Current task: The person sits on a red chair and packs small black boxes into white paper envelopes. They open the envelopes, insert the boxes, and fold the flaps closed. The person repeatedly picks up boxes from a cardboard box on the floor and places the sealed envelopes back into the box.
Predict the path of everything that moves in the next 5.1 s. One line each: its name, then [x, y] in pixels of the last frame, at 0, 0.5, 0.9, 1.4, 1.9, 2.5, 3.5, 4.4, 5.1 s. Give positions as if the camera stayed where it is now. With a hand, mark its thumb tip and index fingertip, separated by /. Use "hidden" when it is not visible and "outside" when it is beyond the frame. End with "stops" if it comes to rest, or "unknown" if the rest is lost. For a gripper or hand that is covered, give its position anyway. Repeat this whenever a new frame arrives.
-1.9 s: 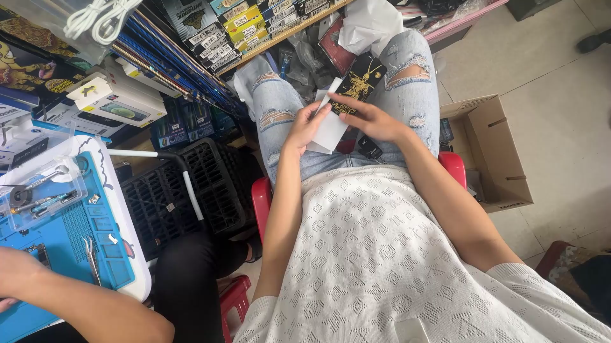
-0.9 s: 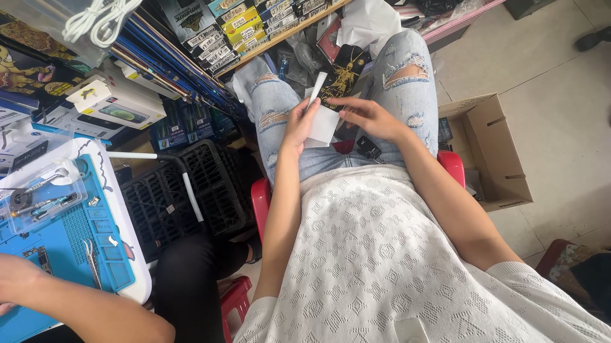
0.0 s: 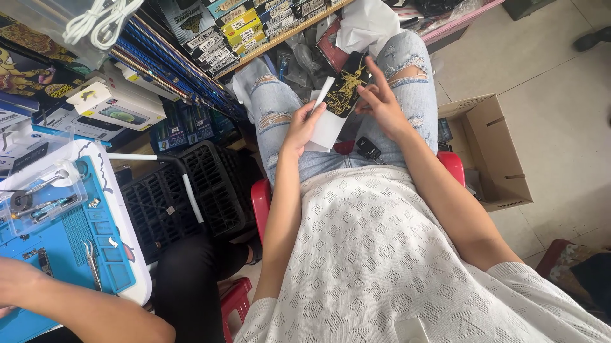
black screen protector with gold ant print: [349, 85] [343, 77] [351, 86] [356, 85] [355, 89] [350, 84] [369, 68] [352, 82] hidden
right hand: [360, 88]/[367, 58] [341, 115]/[331, 111] [360, 88]/[368, 56] [339, 120]/[328, 103] [352, 96]/[351, 67] [361, 89]/[374, 54] [373, 79]/[371, 73] [350, 95]/[352, 79] [343, 107]/[342, 98]

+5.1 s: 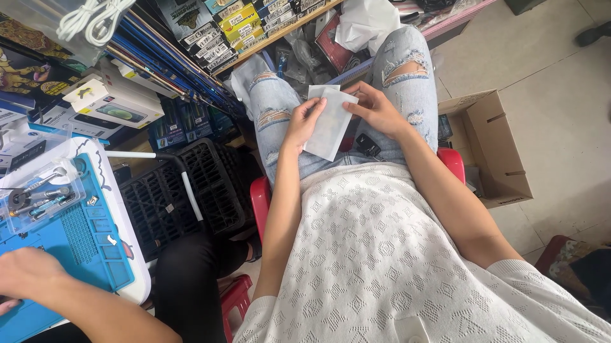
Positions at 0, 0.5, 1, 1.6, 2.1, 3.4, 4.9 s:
white paper envelope: [330, 125] [403, 66] [477, 152] hidden hidden hidden hidden
white paper envelope: [316, 92] [320, 114] [321, 117] [324, 117] [324, 117] [333, 121] [322, 115]
left hand: [329, 99]/[333, 105] [320, 100]/[328, 95] [321, 102]/[329, 98] [322, 104]/[331, 96] [326, 106]/[318, 83] [342, 114]/[341, 115] [321, 100]/[329, 105]
right hand: [342, 104]/[341, 94] [433, 66]/[439, 45] [491, 159]/[493, 153] [455, 174]/[461, 166] [421, 60]/[417, 55] [347, 96]/[345, 98] [366, 78]/[367, 84]

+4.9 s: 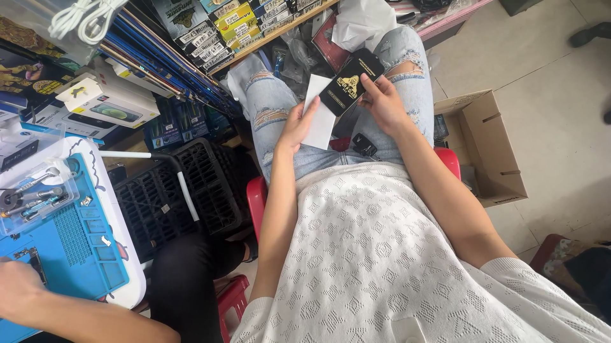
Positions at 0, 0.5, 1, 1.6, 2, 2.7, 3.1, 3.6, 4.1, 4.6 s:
black screen protector with gold triangular logo: [351, 82] [347, 86] [349, 83] [343, 81] [338, 77] [337, 77] [334, 74] [342, 86] [347, 85] [348, 86]
right hand: [362, 76]/[364, 82] [352, 83]/[363, 50] [333, 112]/[322, 95] [333, 107]/[322, 92] [340, 98]/[330, 92] [336, 107]/[323, 97] [341, 96]/[330, 102] [357, 79]/[358, 56] [343, 93]/[331, 82] [335, 109]/[324, 92]

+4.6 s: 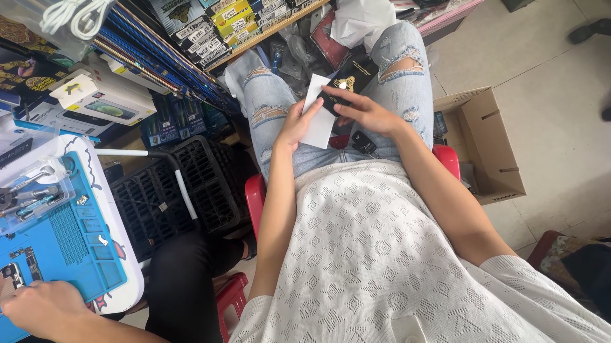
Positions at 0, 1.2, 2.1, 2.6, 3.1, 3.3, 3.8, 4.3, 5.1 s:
black screen protector with gold triangular logo: [347, 83] [348, 83] [339, 79] [335, 75] [334, 74] [340, 83] [345, 82] [341, 80] [348, 76]
left hand: [327, 97]/[323, 110] [326, 99]/[321, 112] [318, 94]/[317, 109] [316, 91]/[316, 106] [316, 90]/[315, 105] [318, 96]/[318, 108] [321, 99]/[319, 111] [320, 96]/[318, 109] [333, 101]/[327, 109]
right hand: [335, 106]/[323, 89] [337, 99]/[327, 81] [338, 100]/[328, 93] [341, 92]/[331, 76] [344, 93]/[333, 83] [352, 84]/[359, 54] [339, 99]/[327, 83] [333, 108]/[320, 93] [352, 80]/[348, 77]

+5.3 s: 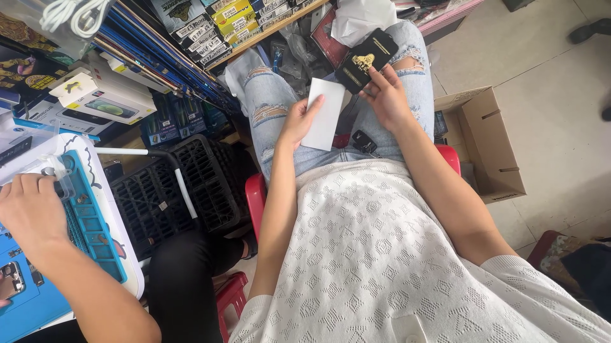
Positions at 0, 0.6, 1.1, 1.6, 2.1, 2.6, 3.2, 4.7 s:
white paper envelope: [323, 114] [326, 116] [327, 116] [328, 118] [325, 116] [305, 106] [323, 104] [325, 106]
black screen protector with gold triangular logo: [367, 61] [367, 57] [363, 61] [351, 73] hidden hidden hidden hidden
left hand: [326, 96]/[326, 111] [333, 102]/[330, 115] [331, 98]/[332, 109] [330, 105]/[336, 97] [323, 99]/[329, 95] [300, 89]/[287, 91] [321, 85]/[322, 89] [322, 89]/[324, 87]
right hand: [370, 69]/[368, 65] [367, 73]/[369, 62] [361, 75]/[361, 67] [360, 78]/[369, 57] [341, 92]/[336, 88] [476, 76]/[467, 77] [447, 180]/[460, 180] [444, 181]/[450, 178]

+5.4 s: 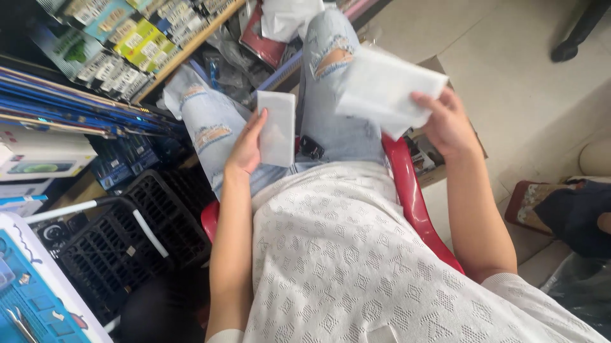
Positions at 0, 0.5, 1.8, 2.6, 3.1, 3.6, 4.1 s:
stack of white paper envelopes: [390, 91] [311, 152] [310, 149] [318, 149] [308, 146] [227, 109] [217, 129]
grey and black screen protector box: hidden hidden [404, 156] [399, 162] [418, 132] [409, 24] [285, 88]
left hand: [267, 109]/[272, 99] [302, 128]/[324, 139] [293, 114]/[337, 136] [306, 117]/[336, 112] [298, 117]/[324, 107] [192, 88]/[225, 64] [183, 124]/[196, 110]
right hand: [410, 93]/[410, 81] [318, 135]/[312, 117] [405, 174]/[420, 153] [397, 178]/[414, 165] [414, 141]/[421, 137] [404, 36]/[393, 39] [283, 95]/[280, 105]

